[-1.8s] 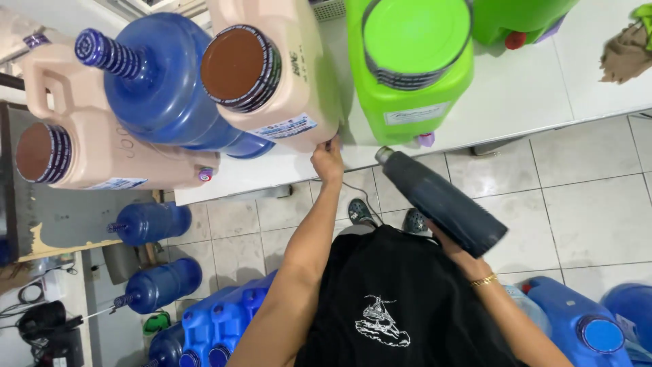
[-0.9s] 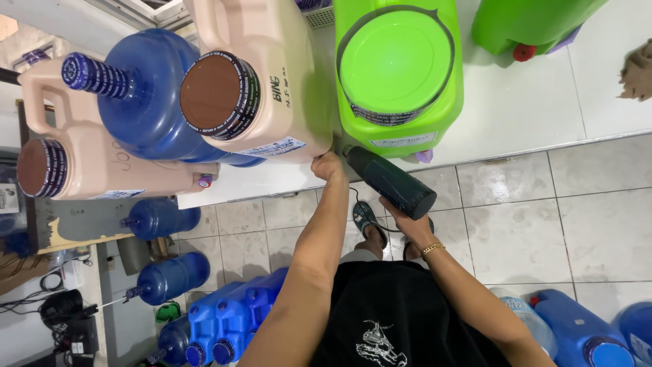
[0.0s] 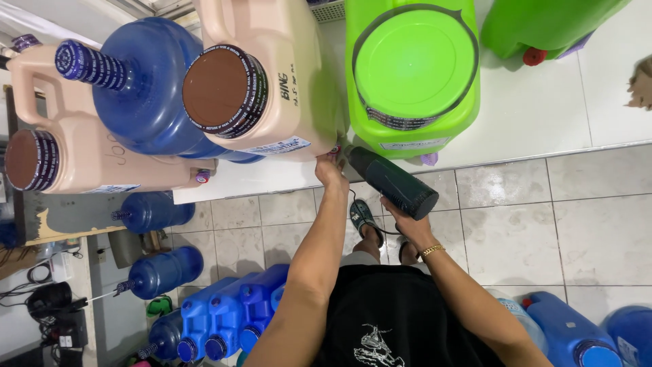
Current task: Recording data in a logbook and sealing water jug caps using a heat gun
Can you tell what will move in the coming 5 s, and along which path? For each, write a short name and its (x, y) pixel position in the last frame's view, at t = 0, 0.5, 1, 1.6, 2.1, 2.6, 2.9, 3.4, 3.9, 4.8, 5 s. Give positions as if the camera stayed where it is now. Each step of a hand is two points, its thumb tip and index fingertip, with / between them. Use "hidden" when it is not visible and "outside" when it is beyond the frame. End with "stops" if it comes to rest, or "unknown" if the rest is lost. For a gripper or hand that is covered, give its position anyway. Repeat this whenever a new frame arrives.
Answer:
dark heat gun: (393, 182) (396, 181) (384, 177) (372, 198) (341, 204) (333, 199) (332, 195) (338, 196) (489, 243) (531, 185) (525, 179)
left hand: (323, 150)/(326, 146) (323, 157)/(326, 150) (330, 162)/(328, 148) (294, 207)/(295, 209) (254, 239)/(254, 248) (262, 240)/(263, 245) (266, 246)/(265, 253) (279, 238)/(280, 245) (386, 192)/(381, 185) (420, 136)/(405, 143) (428, 138)/(409, 148)
right hand: (382, 197)/(386, 203) (383, 199)/(387, 207) (373, 194)/(379, 200) (370, 223)/(374, 213) (345, 237)/(349, 212) (345, 226)/(343, 204) (346, 224)/(342, 202) (344, 225)/(344, 205) (463, 262)/(461, 256) (530, 212)/(531, 204) (522, 204)/(523, 207)

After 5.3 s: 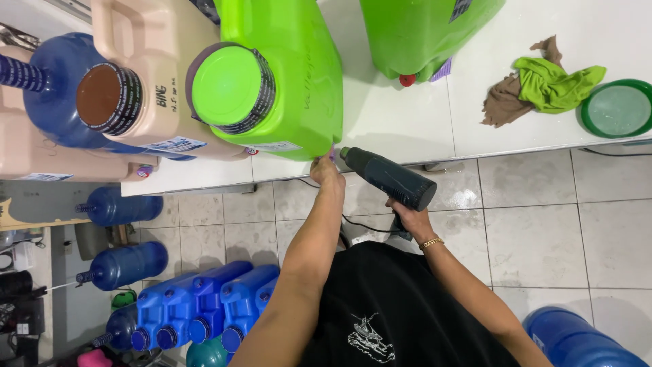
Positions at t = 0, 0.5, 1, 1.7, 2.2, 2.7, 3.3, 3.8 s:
dark heat gun: (391, 178) (387, 177) (386, 175) (385, 177) (358, 199) (315, 210) (371, 210) (479, 193)
left hand: (333, 145)/(321, 154) (325, 153)/(322, 155) (322, 151)/(325, 153) (308, 178)/(311, 175) (237, 238)/(244, 247) (225, 244)/(228, 246) (216, 210)/(222, 211) (236, 100)/(250, 50)
right hand: (386, 199)/(388, 205) (384, 197)/(386, 204) (381, 197)/(381, 202) (379, 200)/(379, 202) (343, 218)/(343, 222) (318, 239)/(323, 217) (352, 225)/(357, 228) (435, 216)/(436, 194)

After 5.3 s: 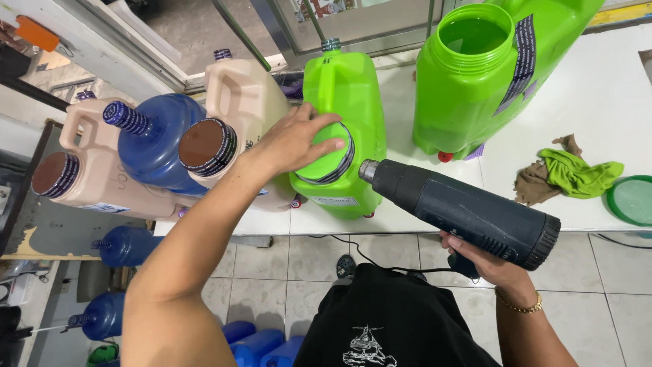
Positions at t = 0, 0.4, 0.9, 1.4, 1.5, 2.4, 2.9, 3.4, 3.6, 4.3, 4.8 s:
dark heat gun: (464, 212) (470, 213) (470, 216) (470, 220) (469, 221) (533, 215) (540, 218) (528, 220) (530, 222) (523, 225) (513, 206)
left hand: (342, 139)/(339, 119) (338, 131)/(350, 122) (328, 126)/(341, 115) (327, 117)/(332, 113) (327, 115)/(326, 115) (362, 149)/(343, 128) (361, 153)/(352, 117) (337, 177)/(346, 167) (361, 155)/(339, 115) (354, 160)/(336, 114) (342, 174)/(351, 132)
right hand: (446, 235)/(443, 246) (451, 238)/(446, 247) (454, 241)/(447, 245) (451, 246)/(443, 247) (449, 247)/(443, 248) (506, 238)/(502, 253) (514, 245)/(503, 249) (504, 245)/(496, 242) (504, 246)/(495, 249) (501, 247)/(490, 248) (489, 228)/(479, 231)

